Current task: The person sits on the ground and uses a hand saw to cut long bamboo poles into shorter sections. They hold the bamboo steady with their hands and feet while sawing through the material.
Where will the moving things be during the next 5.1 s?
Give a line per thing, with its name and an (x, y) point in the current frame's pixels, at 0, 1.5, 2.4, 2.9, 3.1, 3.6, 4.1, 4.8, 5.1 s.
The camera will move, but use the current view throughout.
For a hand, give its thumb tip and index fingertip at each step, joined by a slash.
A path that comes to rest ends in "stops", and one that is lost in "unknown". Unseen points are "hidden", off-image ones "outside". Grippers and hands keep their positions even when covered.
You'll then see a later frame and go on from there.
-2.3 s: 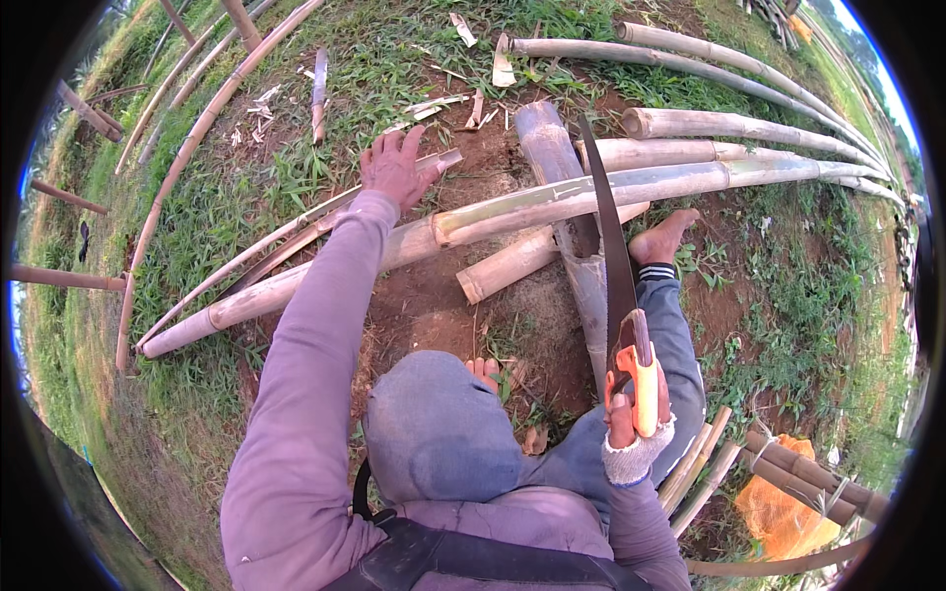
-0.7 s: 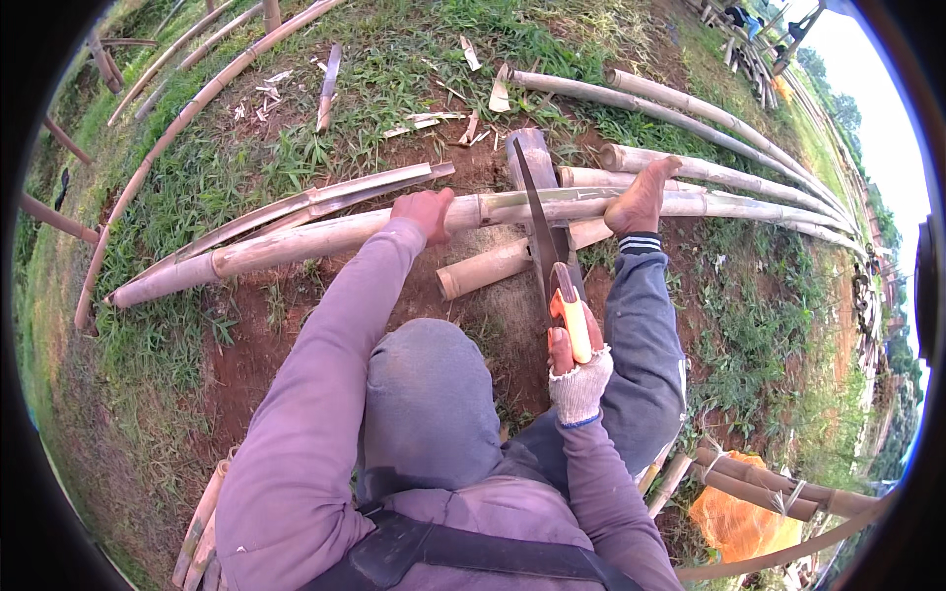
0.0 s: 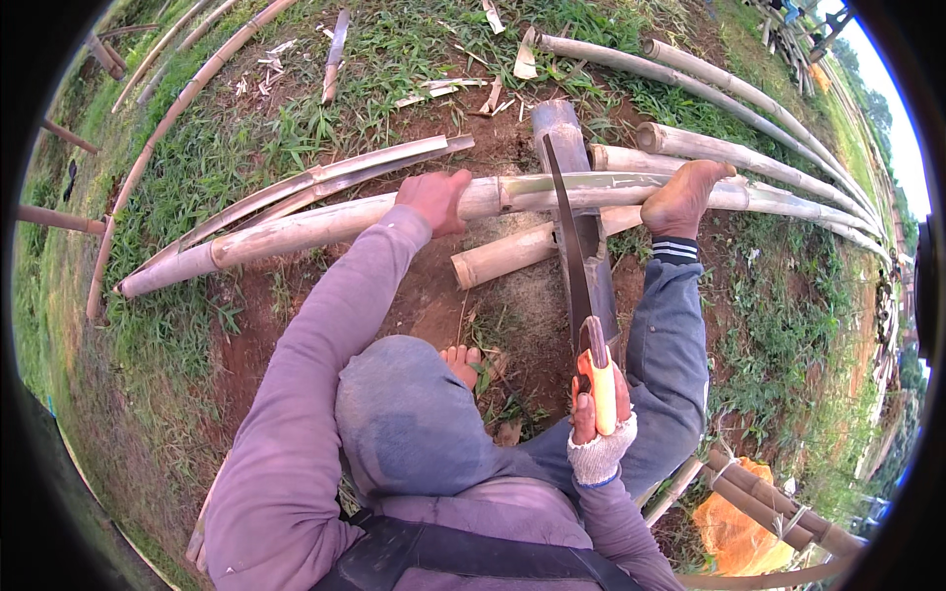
hand saw with orange handle: (584, 303) (588, 335) (583, 301) (588, 317) (587, 265) (589, 279) (597, 279) (579, 253) (586, 260)
long bamboo pole with green streak: (525, 194) (523, 194) (525, 193) (529, 191) (531, 193) (532, 194) (553, 198) (527, 197) (531, 202)
left hand: (461, 229)/(458, 187) (460, 227)/(456, 189) (460, 228)/(460, 184) (462, 229)/(463, 187) (467, 227)/(467, 186) (468, 226)/(468, 186) (486, 227)/(489, 189) (461, 233)/(455, 197) (465, 229)/(461, 187)
right hand: (585, 387)/(612, 349) (586, 427)/(606, 393) (584, 379)/(601, 347) (586, 397)/(604, 365) (590, 337)/(609, 309) (592, 353)/(614, 323) (618, 354)/(631, 322) (596, 324)/(613, 292) (592, 339)/(611, 309)

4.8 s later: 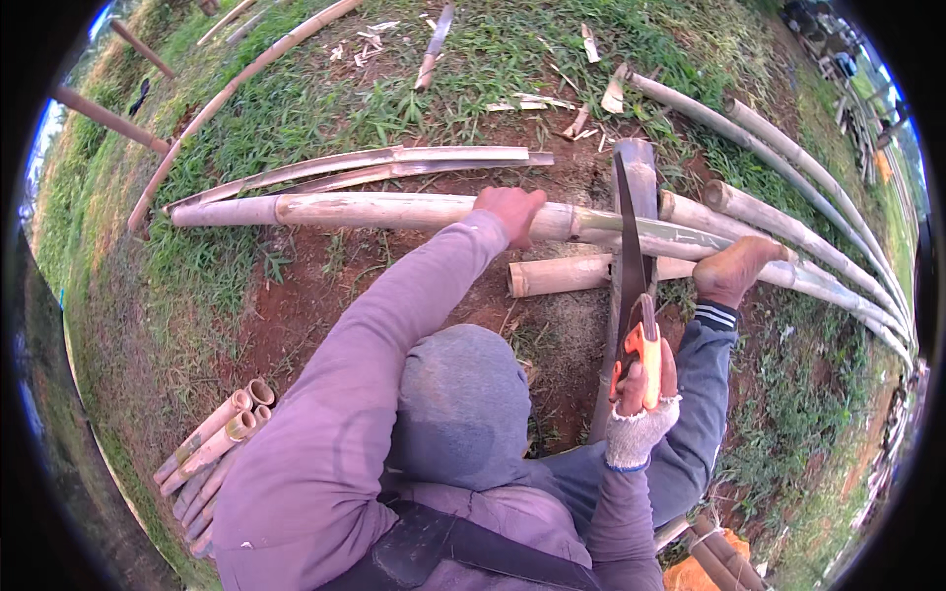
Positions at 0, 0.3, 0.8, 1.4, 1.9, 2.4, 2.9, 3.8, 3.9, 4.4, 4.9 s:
hand saw with orange handle: (636, 288) (644, 297) (652, 285) (630, 304) (631, 351) (632, 368) (639, 308) (648, 351) (642, 365) (750, 504) (690, 449)
long bamboo pole with green streak: (596, 226) (598, 232) (598, 237) (587, 262) (585, 260) (591, 258) (590, 264) (589, 256) (587, 260) (602, 262) (597, 257)
left hand: (527, 245)/(529, 209) (532, 241)/(537, 201) (531, 251)/(535, 213) (519, 278)/(526, 243) (520, 274)/(526, 240) (520, 274)/(528, 241) (523, 273)/(529, 242) (522, 269)/(528, 238) (518, 273)/(525, 239) (537, 253)/(552, 221) (509, 191)/(508, 180)
right hand: (637, 357)/(657, 332) (628, 371)/(651, 348) (632, 336)/(663, 318) (616, 366)/(642, 344) (613, 422)/(646, 399) (610, 442)/(648, 419) (620, 368)/(650, 347) (629, 418)/(660, 395) (607, 439)/(648, 415) (719, 523)/(713, 523) (675, 466)/(665, 466)

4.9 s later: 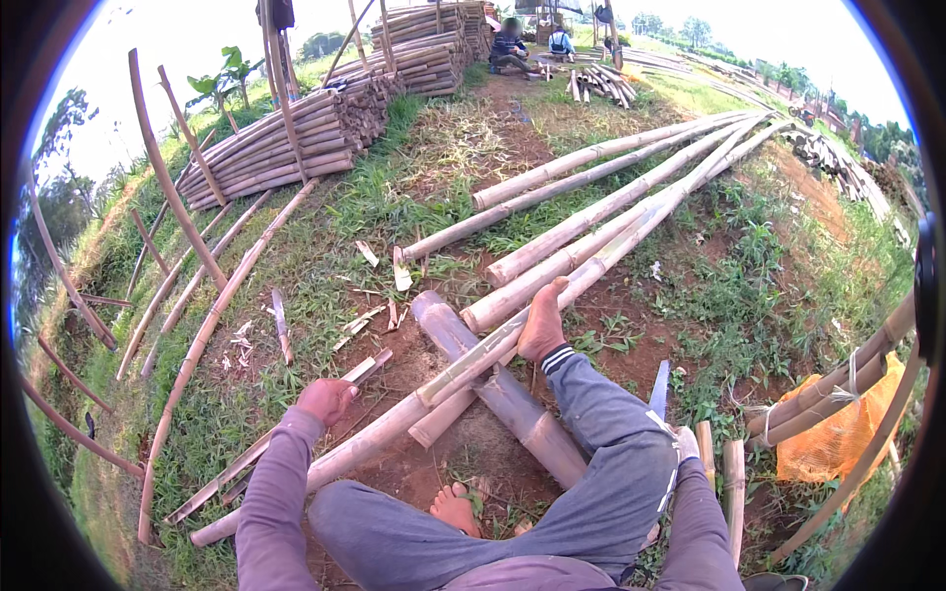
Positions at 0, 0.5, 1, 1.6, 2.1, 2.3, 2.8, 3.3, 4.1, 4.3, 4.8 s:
hand saw with orange handle: (658, 406) (662, 384) stops
left hand: (354, 393)/(353, 388) (380, 439)/(379, 423) (362, 442)/(357, 428) (360, 443)/(354, 431) (358, 445)/(351, 432) stops
right hand: (665, 425)/(662, 434) (591, 368)/(608, 375) (590, 373)/(611, 381) stops

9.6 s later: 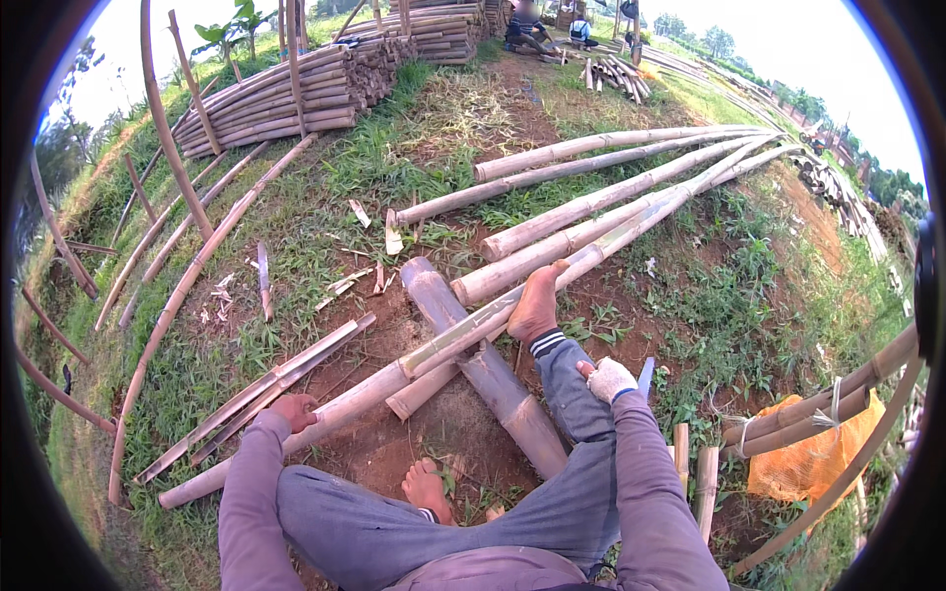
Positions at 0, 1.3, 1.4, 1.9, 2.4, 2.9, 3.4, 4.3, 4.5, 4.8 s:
right hand: (579, 364)/(599, 374) (576, 367)/(597, 377) (576, 367)/(597, 376) (576, 361)/(597, 371) (577, 362)/(597, 373) (576, 363)/(598, 372) (577, 363)/(597, 372) (609, 449)/(619, 450) (608, 450)/(616, 452) (615, 457)/(620, 459)

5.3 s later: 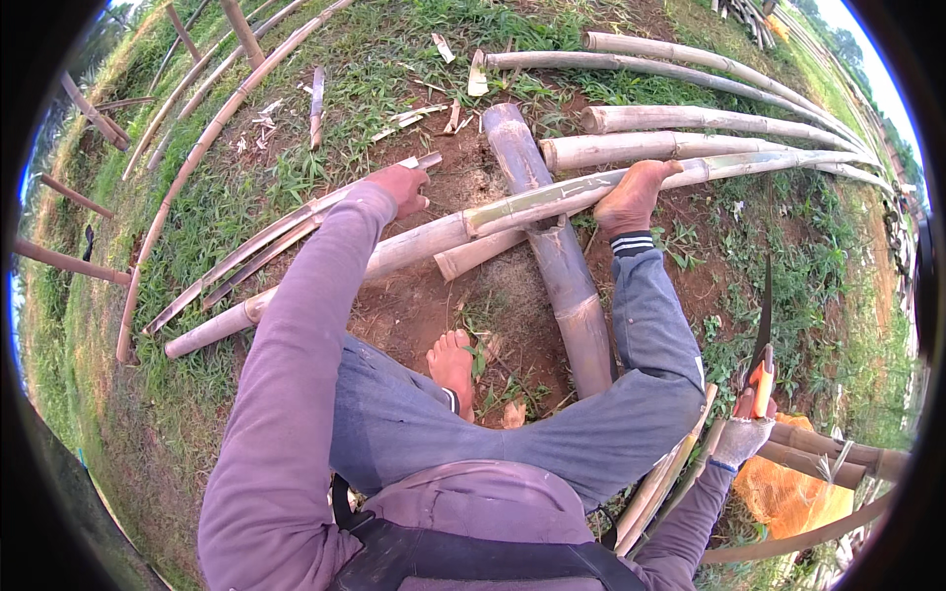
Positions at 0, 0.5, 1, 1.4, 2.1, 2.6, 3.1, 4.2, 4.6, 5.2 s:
hand saw with orange handle: (763, 343) (567, 232) (730, 271) (686, 334) (687, 322) (687, 322) (687, 322) (684, 336) (743, 351) (627, 246)
long bamboo pole with green streak: (495, 216) (504, 213) (510, 210) (519, 207) (510, 199) (499, 206) (505, 206) (509, 205) (505, 207) (487, 211)
thick dark notched bamboo log: (554, 244) (554, 244) (554, 244) (554, 244) (548, 234) (530, 236) stops
left hand: (423, 205)/(423, 184) (485, 249)/(474, 210) (474, 244)/(467, 213) (463, 246)/(460, 210) (471, 238)/(467, 199) (470, 244)/(469, 204) (471, 243)/(465, 207) (479, 244)/(470, 182) (461, 245)/(450, 213) (436, 253)/(426, 220)
right hand: (749, 390)/(752, 389) (606, 340)/(619, 324) (705, 330)/(721, 321) (676, 380)/(682, 373) (548, 316)/(587, 272) (520, 279)/(560, 250) (621, 303)/(641, 283) (630, 329)/(643, 322) (718, 405)/(724, 400) (633, 348)/(644, 329)

